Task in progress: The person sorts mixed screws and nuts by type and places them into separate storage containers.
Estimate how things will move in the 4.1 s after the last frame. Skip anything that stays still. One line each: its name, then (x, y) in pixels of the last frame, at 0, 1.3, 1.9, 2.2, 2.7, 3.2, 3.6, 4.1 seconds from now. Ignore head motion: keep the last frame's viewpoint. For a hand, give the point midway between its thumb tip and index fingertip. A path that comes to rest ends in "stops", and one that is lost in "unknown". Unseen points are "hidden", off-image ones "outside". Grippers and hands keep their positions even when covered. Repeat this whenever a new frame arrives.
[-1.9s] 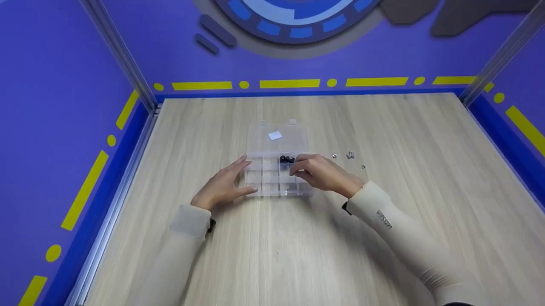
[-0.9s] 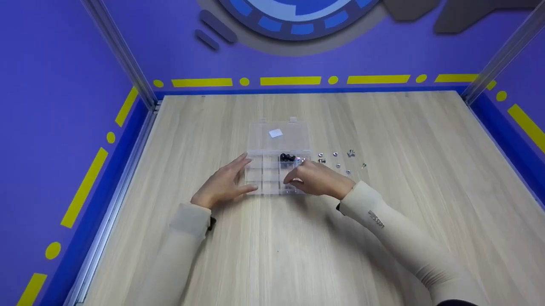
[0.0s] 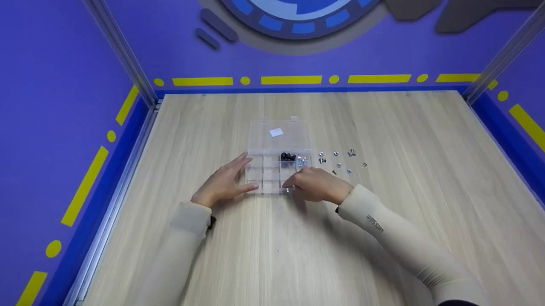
large silver screw: (335, 173) (335, 173) (335, 173) (333, 171) (331, 171) (331, 170) (325, 170) (302, 170)
right hand: (292, 192) (324, 163) (335, 173) (335, 175) (335, 176) (335, 177) (329, 175) (304, 175)

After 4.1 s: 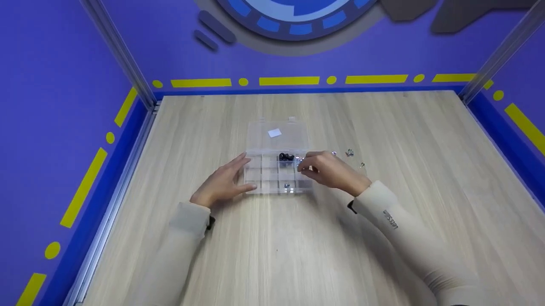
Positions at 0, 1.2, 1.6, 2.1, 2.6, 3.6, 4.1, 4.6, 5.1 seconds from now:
large silver screw: (301, 170) (285, 182) (286, 184) (291, 182) stops
right hand: (303, 175) (292, 185) (292, 187) (293, 173) (320, 158) (323, 164) (324, 164) (325, 163) (320, 157)

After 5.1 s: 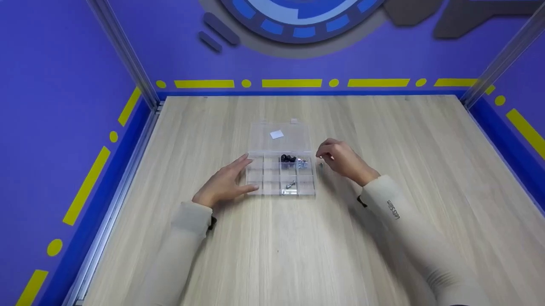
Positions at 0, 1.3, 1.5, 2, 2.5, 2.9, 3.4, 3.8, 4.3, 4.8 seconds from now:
large silver screw: (318, 157) (291, 171) (290, 176) (287, 179) (287, 182) (286, 184) stops
right hand: (322, 159) (297, 176) (294, 180) (291, 183) (292, 186) (292, 189) (294, 193) (293, 192) (296, 171) (316, 161)

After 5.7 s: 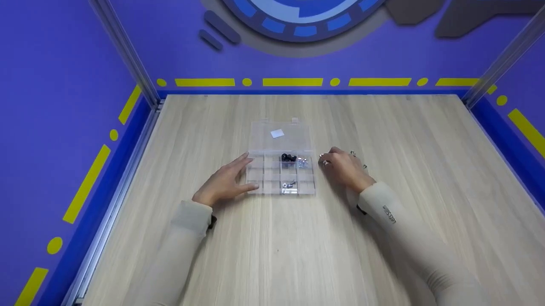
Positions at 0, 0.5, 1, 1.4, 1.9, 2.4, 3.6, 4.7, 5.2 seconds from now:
large silver screw: (324, 163) (323, 163) (318, 159) (300, 161) (287, 173) (288, 184) stops
right hand: (325, 166) (326, 166) (324, 165) (303, 167) (291, 177) (293, 188) (294, 192) (314, 167) (344, 160)

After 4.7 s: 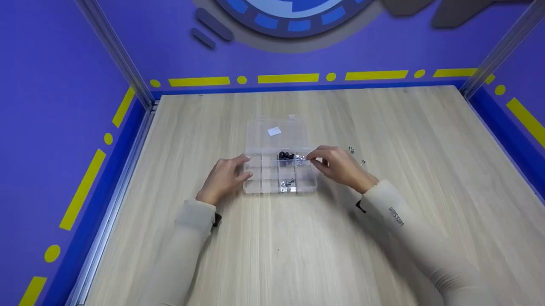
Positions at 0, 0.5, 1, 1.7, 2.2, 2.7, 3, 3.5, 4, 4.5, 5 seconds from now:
small silver screw: (364, 162) hidden hidden (365, 161) (346, 151) (323, 175) (319, 176) (312, 162) (280, 162) (268, 167) (265, 173)
right hand: (312, 164) (342, 156) (361, 163) (368, 166) (350, 158) (325, 165) (323, 181) (316, 167) (285, 166) (276, 169) (276, 179)

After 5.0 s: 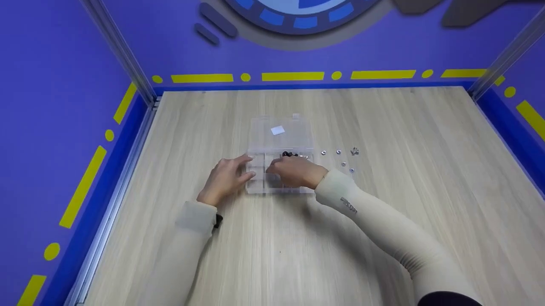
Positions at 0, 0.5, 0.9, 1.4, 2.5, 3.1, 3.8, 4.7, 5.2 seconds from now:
small silver screw: (355, 150) (355, 150) (355, 150) hidden (354, 147) (354, 142) (299, 151) (271, 170) (271, 174)
right hand: (278, 179) (278, 179) (296, 155) (347, 144) (358, 151) (355, 148) (303, 155) (277, 173) (280, 184)

